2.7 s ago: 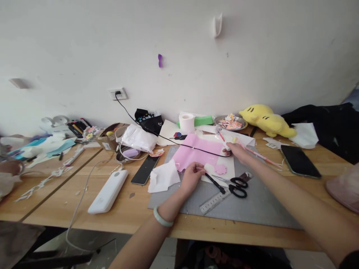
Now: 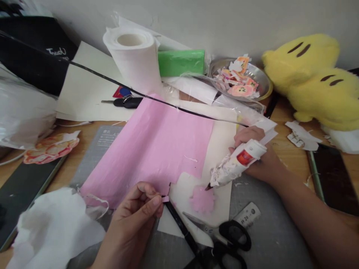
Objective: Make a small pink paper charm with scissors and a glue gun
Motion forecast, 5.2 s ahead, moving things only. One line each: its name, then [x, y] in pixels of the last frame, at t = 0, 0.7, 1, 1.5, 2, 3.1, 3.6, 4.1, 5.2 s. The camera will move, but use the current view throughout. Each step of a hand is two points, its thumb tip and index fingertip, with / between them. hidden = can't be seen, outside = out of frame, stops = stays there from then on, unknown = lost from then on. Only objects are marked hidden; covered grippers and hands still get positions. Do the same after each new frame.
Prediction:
white hot glue gun: [237, 164] [241, 157] [202, 129] [187, 132] stops
small pink paper strip: [165, 200] [166, 203] [178, 250] [180, 247] [177, 240] [206, 189] [204, 185] [201, 181] [198, 178]
left hand: [162, 197]/[154, 197] [165, 203]/[154, 203] [171, 254]/[166, 264] [177, 248]/[173, 252] [173, 245]/[169, 248] [185, 255]/outside unknown
right hand: [233, 151]/[236, 151] [232, 153]/[239, 145] [211, 139]/[217, 129] [188, 237]/[189, 211] [177, 257]/[178, 244] [214, 192]/[205, 194] [220, 207]/[205, 212] [208, 183]/[200, 184] [200, 176]/[195, 178]

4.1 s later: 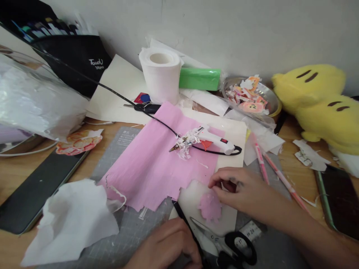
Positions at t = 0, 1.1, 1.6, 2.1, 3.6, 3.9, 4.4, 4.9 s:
small pink paper strip: [210, 188] [206, 184] [207, 188] [207, 190] [212, 197] [209, 191] [208, 188] [209, 192]
left hand: [200, 255]/[201, 268] [209, 252]/[214, 222] [210, 250]/[210, 220] [209, 249]/[209, 219] [209, 254]/[210, 221] [208, 252]/[211, 220] [209, 253]/[210, 221] [208, 256]/[209, 224]
right hand: [217, 190]/[209, 190] [209, 182]/[204, 184] [209, 183]/[204, 186] [212, 186]/[208, 189] [220, 203]/[214, 207] [224, 201]/[229, 211] [211, 188]/[205, 184] [213, 193]/[213, 197]

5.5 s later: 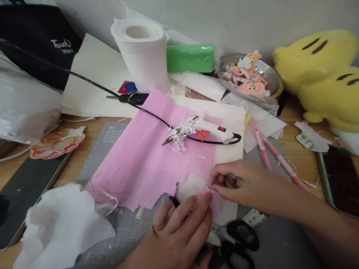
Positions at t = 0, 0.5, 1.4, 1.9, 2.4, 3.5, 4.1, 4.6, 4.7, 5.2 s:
right hand: [216, 188]/[215, 192] [218, 189]/[220, 195] [218, 189]/[219, 199] unknown

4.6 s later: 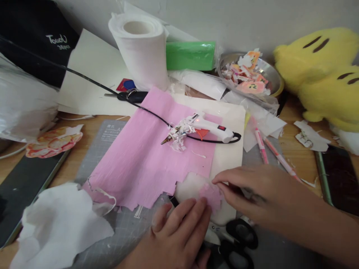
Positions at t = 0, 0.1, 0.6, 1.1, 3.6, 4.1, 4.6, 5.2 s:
pink paper charm: [210, 197] [210, 197] [210, 198] [210, 198] [208, 204] [209, 213] [200, 202] [192, 216]
small pink paper strip: hidden [209, 182] [205, 184] [207, 183] hidden hidden hidden [187, 196]
left hand: [211, 243]/[210, 209] [211, 244]/[211, 211] [210, 247]/[209, 212] [207, 249]/[209, 214] [173, 255]/outside [189, 240]/[191, 251] [190, 246]/[197, 210] [185, 211]/[187, 205]

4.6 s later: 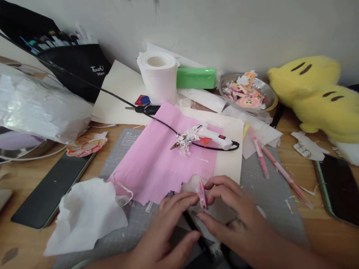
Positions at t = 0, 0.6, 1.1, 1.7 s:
pink paper charm: [202, 194] [195, 203] [199, 217] [197, 226]
small pink paper strip: hidden [191, 190] [196, 200] [193, 209]
left hand: [193, 234]/[199, 201] [189, 200]/[191, 198] [188, 202]/[194, 206] [191, 205]/[189, 215]
right hand: [204, 213]/[208, 209] [212, 213]/[214, 206] [204, 218]/[204, 215] [202, 226]/[204, 223]

